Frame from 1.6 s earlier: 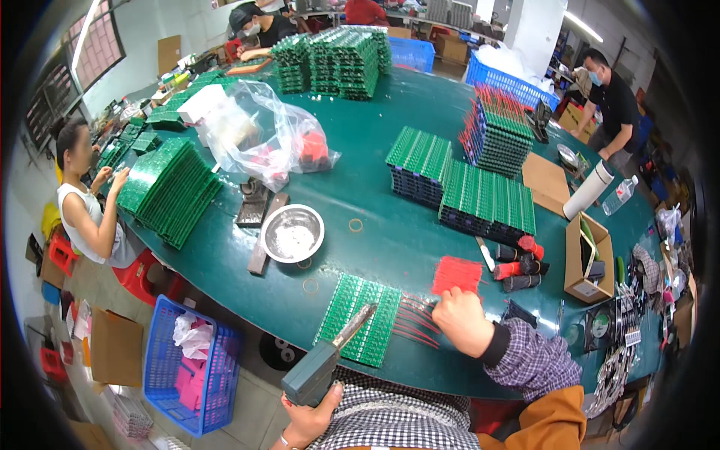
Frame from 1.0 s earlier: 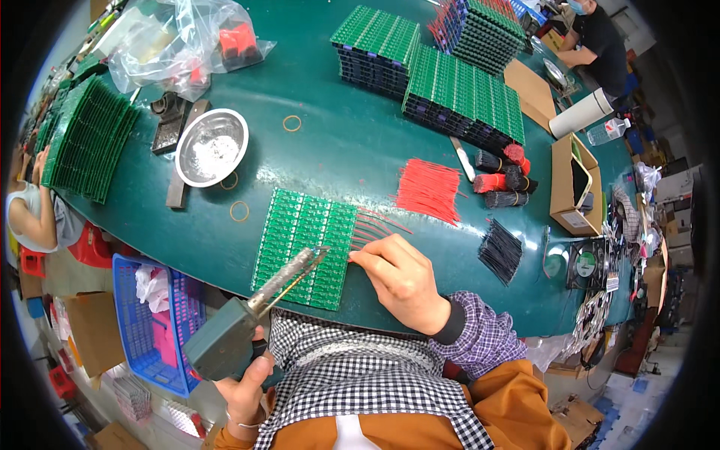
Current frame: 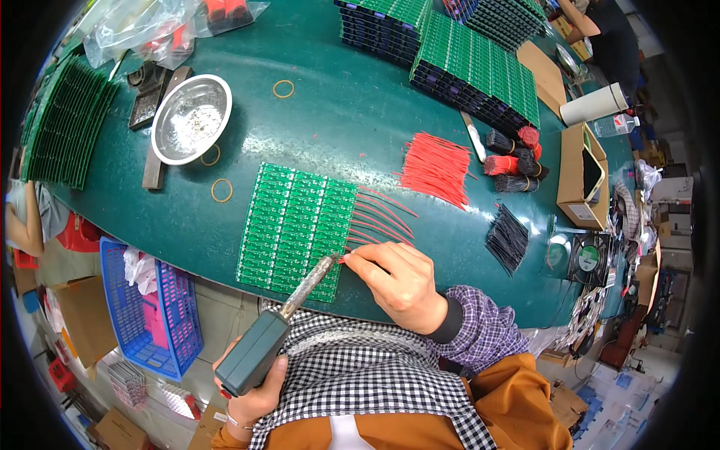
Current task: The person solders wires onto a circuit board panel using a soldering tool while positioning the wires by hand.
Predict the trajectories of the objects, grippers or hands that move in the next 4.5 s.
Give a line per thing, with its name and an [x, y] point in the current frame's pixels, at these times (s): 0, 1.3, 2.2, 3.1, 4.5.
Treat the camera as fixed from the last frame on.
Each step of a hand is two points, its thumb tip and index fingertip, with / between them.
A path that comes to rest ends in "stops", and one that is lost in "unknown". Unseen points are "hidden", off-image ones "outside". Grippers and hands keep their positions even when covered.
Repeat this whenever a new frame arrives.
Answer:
green soldering gun: [262, 340] [254, 350] [237, 319] [252, 346] [260, 358]
small bunch of red wires: [345, 259] [344, 259] [335, 271] [344, 265] [345, 271]
left hand: [281, 360]/[268, 347] [276, 367]/[265, 354] [265, 349]/[249, 324] [278, 366]/[264, 354] [279, 374]/[269, 362]
right hand: [361, 274]/[353, 259] [357, 269]/[350, 261] [347, 286]/[337, 272] [357, 277]/[349, 268] [361, 288]/[351, 272]

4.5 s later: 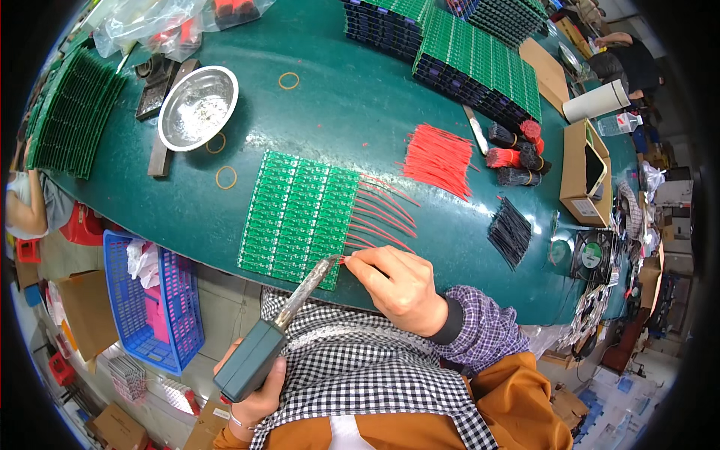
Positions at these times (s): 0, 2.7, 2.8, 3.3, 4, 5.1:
small bunch of red wires: [347, 260] [343, 274] [344, 274] [342, 273] [343, 274] [340, 285]
right hand: [362, 278]/[352, 261] [358, 285]/[351, 270] [358, 286]/[351, 271] [359, 289]/[351, 274] [358, 288]/[350, 275] [354, 294]/[348, 285]

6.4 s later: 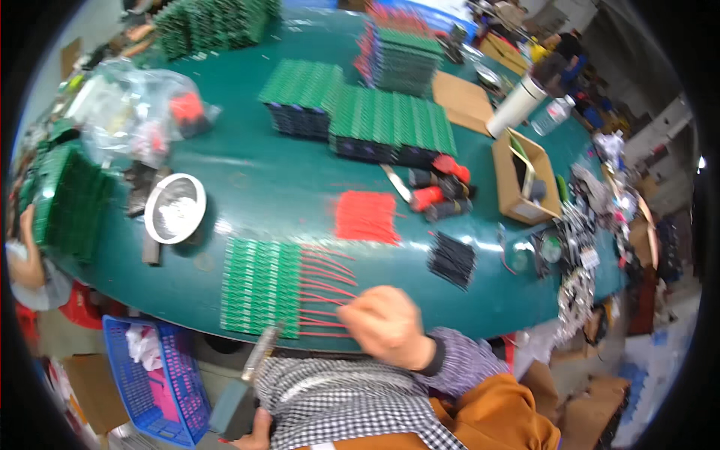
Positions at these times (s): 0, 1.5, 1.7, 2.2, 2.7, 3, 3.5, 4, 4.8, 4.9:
green soldering gun: [237, 399] [274, 369] [273, 368] [262, 367] [256, 359] [262, 352] [254, 342] [226, 335] [246, 333] [248, 333]
small bunch of black wires: hidden [454, 264] [456, 262] [394, 266] [383, 252] [375, 252] [375, 253] [357, 250] [315, 254] [316, 254]
left hand: [262, 407]/[245, 395] [296, 385]/[278, 367] [295, 384]/[277, 366] [281, 383]/[267, 371] [271, 374]/[259, 362] [278, 369]/[262, 354] [270, 358]/[252, 341] [250, 354]/[226, 330] [261, 353]/[249, 339] [262, 352]/[250, 337]
right hand: [351, 318]/[350, 313] [458, 272]/[459, 267] [462, 268]/[462, 264] [413, 279]/[407, 269] [395, 279]/[398, 274] [395, 272]/[399, 269] [390, 272]/[394, 264] [373, 269]/[370, 259] [330, 272]/[318, 254] [330, 272]/[318, 254]

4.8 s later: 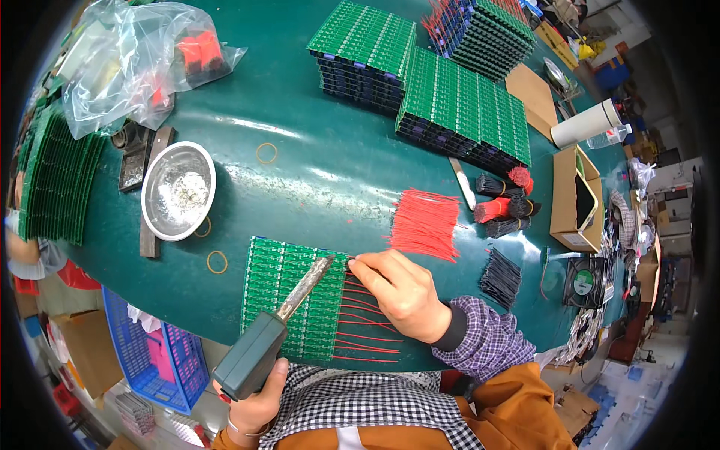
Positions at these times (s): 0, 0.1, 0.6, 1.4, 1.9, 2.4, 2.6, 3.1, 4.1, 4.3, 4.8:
green soldering gun: [260, 342] [263, 342] [269, 342] [260, 351] [262, 353] [267, 351] [262, 355] [256, 359] [266, 358] [259, 362] [254, 364]
small bunch of black wires: [352, 260] [352, 259] [352, 260] [353, 260] [352, 267] [351, 268] [350, 266] [351, 267] [351, 275] stops
left hand: [278, 364]/[264, 349] [279, 364]/[265, 348] [287, 363]/[275, 349] [280, 371]/[267, 355] [279, 371]/[266, 356] [285, 369]/[272, 353] [278, 373]/[268, 360] [277, 378]/[262, 362] [284, 376]/[273, 361] [279, 380]/[268, 366] [278, 386]/[262, 367]
right hand: [368, 282]/[357, 263] [367, 282]/[357, 263] [367, 284]/[356, 262] [367, 285]/[357, 262] [367, 291]/[358, 268] [366, 290]/[356, 269] [366, 289]/[356, 269] [367, 289]/[357, 269] [365, 296]/[354, 275] [364, 295]/[355, 275] [367, 301]/[356, 281]

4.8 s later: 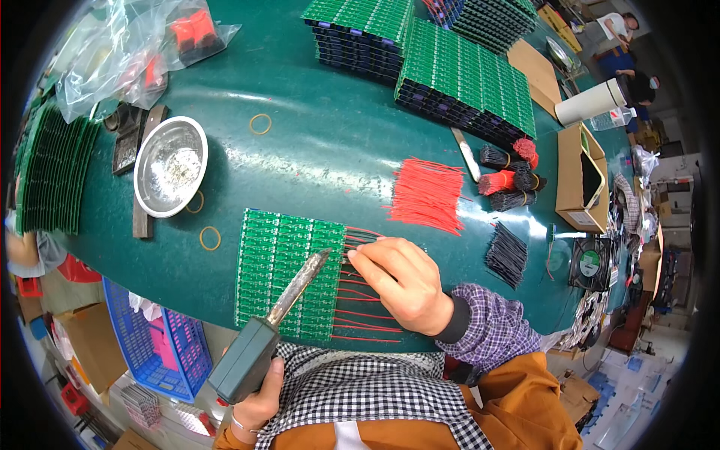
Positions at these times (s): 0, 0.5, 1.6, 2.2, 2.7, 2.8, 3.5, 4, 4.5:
green soldering gun: [252, 346] [260, 345] [253, 353] [266, 352] [261, 353] [260, 354] [260, 357] [266, 357] [260, 361]
small bunch of black wires: [351, 252] [348, 257] [349, 263] [347, 265] [347, 265] [347, 265] [347, 272] stops
left hand: [278, 369]/[261, 350] [278, 361]/[265, 346] [277, 372]/[260, 355] [284, 370]/[272, 358] [282, 371]/[271, 359] [279, 372]/[268, 360] [278, 372]/[267, 361] stops

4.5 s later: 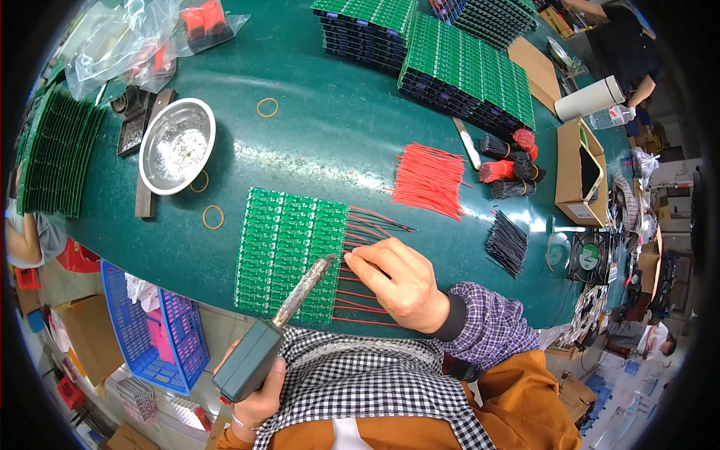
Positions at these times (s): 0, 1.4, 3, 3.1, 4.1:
small bunch of black wires: [348, 254] [346, 264] [346, 271] [346, 271] [344, 277]
right hand: [365, 279]/[354, 255] [364, 284]/[354, 263] [361, 288]/[353, 272] [361, 288]/[353, 272] [357, 299]/[349, 280]

